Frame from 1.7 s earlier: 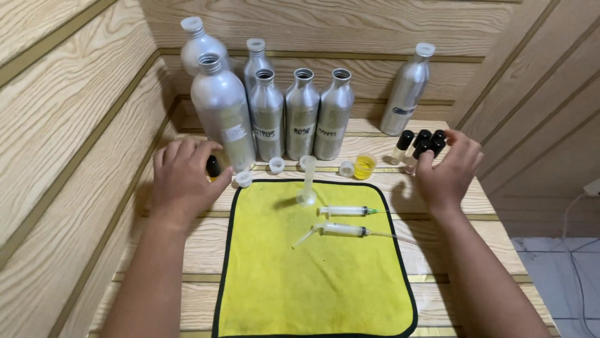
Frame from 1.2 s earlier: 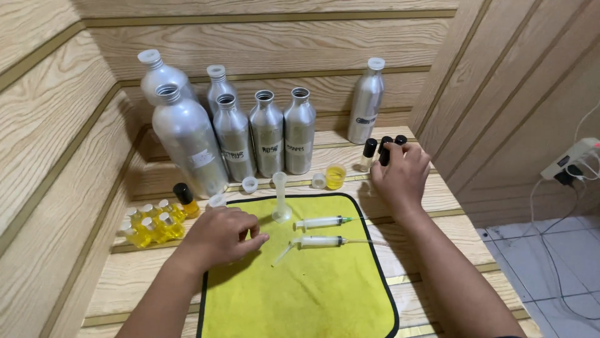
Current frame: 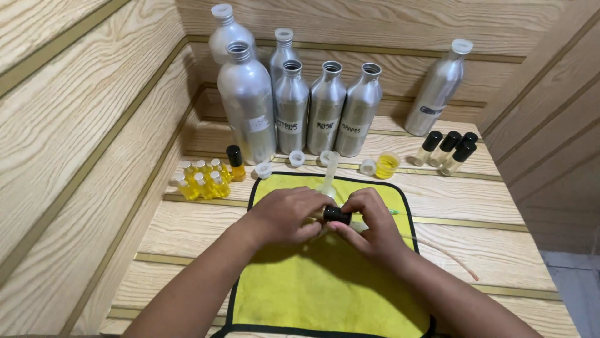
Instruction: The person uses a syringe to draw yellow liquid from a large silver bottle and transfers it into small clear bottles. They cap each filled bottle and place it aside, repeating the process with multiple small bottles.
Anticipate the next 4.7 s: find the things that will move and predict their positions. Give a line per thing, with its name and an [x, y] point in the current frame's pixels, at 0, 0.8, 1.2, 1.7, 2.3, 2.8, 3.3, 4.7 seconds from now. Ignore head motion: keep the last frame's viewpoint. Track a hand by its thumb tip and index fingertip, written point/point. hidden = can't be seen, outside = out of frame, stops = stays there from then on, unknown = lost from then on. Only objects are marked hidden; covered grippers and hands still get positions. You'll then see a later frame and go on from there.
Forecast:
small clear glass bottle: [317, 215] [298, 196] [304, 198] [309, 203] [320, 207] [322, 208] [318, 204] [317, 204]
black bottle cap: [337, 215] [363, 189] [360, 185] stops
black spray pump head: hidden [316, 194] [323, 195] [329, 201] [342, 208] [343, 209] [340, 204] [342, 204]
left hand: [324, 225]/[330, 208] [316, 214]/[307, 195] [310, 212]/[309, 196] [315, 212]/[318, 201] [324, 221]/[327, 199] [332, 221]/[325, 199] [329, 217]/[323, 197] [326, 216]/[323, 196]
right hand: [334, 224]/[345, 209] [358, 197]/[361, 178] [359, 195]/[369, 181] [360, 189]/[364, 180] [338, 216]/[337, 198] [341, 213]/[340, 199] [348, 203]/[345, 197] [343, 209]/[343, 196]

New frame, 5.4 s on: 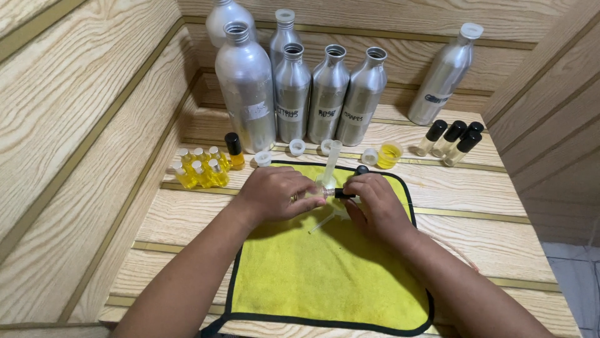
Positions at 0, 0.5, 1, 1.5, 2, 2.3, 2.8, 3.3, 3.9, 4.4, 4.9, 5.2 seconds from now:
small clear glass bottle: [314, 193] [309, 177] [310, 180] [313, 188] [312, 189] [313, 189] [315, 193] [315, 193] [315, 199] stops
black spray pump head: [344, 193] [357, 183] [368, 182] [368, 184] [365, 185] [363, 186] stops
syringe with long flexible tube: [351, 215] [351, 215] [351, 215] [351, 215] [351, 215] [351, 215] hidden hidden hidden hidden hidden [329, 221]
left hand: [326, 204]/[314, 194] [316, 186]/[306, 175] [316, 192]/[307, 175] [318, 199]/[313, 186] [314, 195]/[315, 183] [314, 196]/[315, 182] [319, 203]/[313, 193] [318, 205]/[311, 198] [315, 212]/[311, 200] [315, 218]/[310, 202] stops
right hand: [345, 199]/[343, 190] [354, 190]/[357, 176] [364, 190]/[363, 177] [367, 191]/[369, 178] [352, 196]/[351, 193] [346, 199]/[347, 198] [328, 228]/[326, 223] [337, 227]/[329, 216] [331, 223]/[315, 212] [331, 224]/[327, 214] [324, 227]/[331, 224] [332, 219]/[331, 211]

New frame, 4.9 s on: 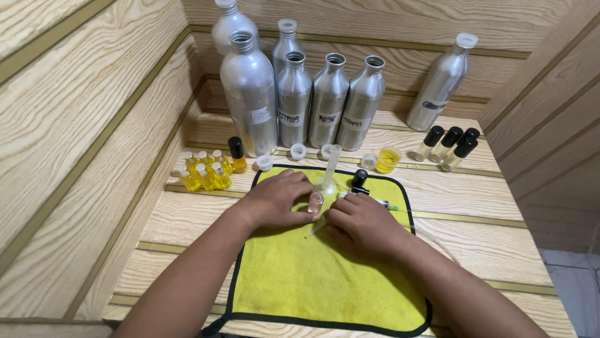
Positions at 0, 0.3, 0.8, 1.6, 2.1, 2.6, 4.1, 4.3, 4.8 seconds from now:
syringe with long flexible tube: hidden [330, 219] [451, 80] [467, 81] [458, 87] [442, 99] [440, 98] [430, 95] [423, 102]
left hand: [318, 221]/[311, 207] [316, 221]/[310, 203] [318, 218]/[313, 208] [318, 218]/[319, 198] stops
right hand: [325, 229]/[331, 226] [332, 221]/[331, 213] [487, 60]/[478, 58] [507, 64]/[497, 58] [505, 73]/[475, 38] [501, 68]/[448, 66] [495, 76]/[450, 72] [512, 79]/[452, 67] [490, 81]/[448, 80]

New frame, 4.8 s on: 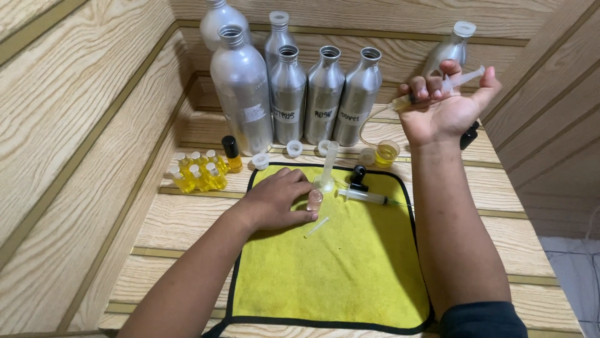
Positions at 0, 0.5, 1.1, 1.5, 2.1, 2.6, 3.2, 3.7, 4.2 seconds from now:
right hand: [491, 71]/[448, 71] [472, 73]/[449, 68] [463, 67]/[449, 62] [476, 63]/[459, 49] [497, 66]/[443, 56] [480, 76]/[446, 67] [474, 75]/[446, 65] [469, 72]/[446, 66] [478, 71]/[460, 70]

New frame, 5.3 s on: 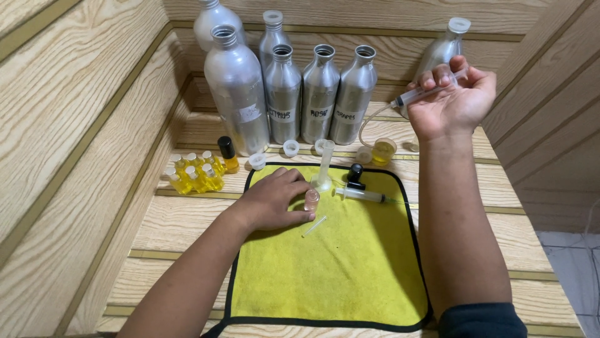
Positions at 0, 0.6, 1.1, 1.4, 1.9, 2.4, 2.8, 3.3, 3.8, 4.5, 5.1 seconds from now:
syringe with long flexible tube: [424, 90] [426, 84] [440, 86] [432, 91] [437, 95] [437, 94] [477, 50] [538, 20] [471, 41] [455, 51] [454, 65]
right hand: [466, 70]/[459, 65] [463, 58]/[447, 55] [494, 58]/[464, 43] [506, 60]/[450, 52] [488, 65]/[458, 57] [480, 66]/[465, 65] [536, 38]/[543, 17] [578, 37]/outside [521, 44]/[525, 18] [509, 38]/[510, 10] [544, 57]/[483, 48]

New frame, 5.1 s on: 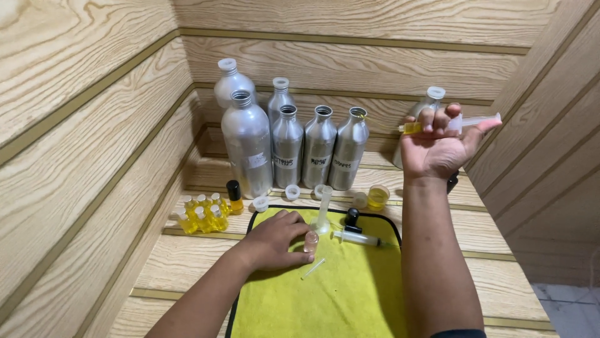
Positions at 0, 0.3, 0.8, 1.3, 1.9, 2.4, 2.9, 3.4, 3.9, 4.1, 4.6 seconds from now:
syringe with long flexible tube: [431, 126] [435, 124] [435, 121] [439, 113] [437, 115] [439, 118] [439, 120] [434, 123] [428, 121] [423, 123] [402, 120]
right hand: [501, 123]/[453, 114] [520, 127]/[463, 127] [481, 116]/[460, 130] [483, 111]/[476, 96] [479, 109]/[469, 95] [485, 109]/[469, 102] [494, 115]/[467, 104] [505, 122]/[462, 114] [516, 134]/[457, 115] [506, 126]/[454, 118] [476, 126]/[431, 110]

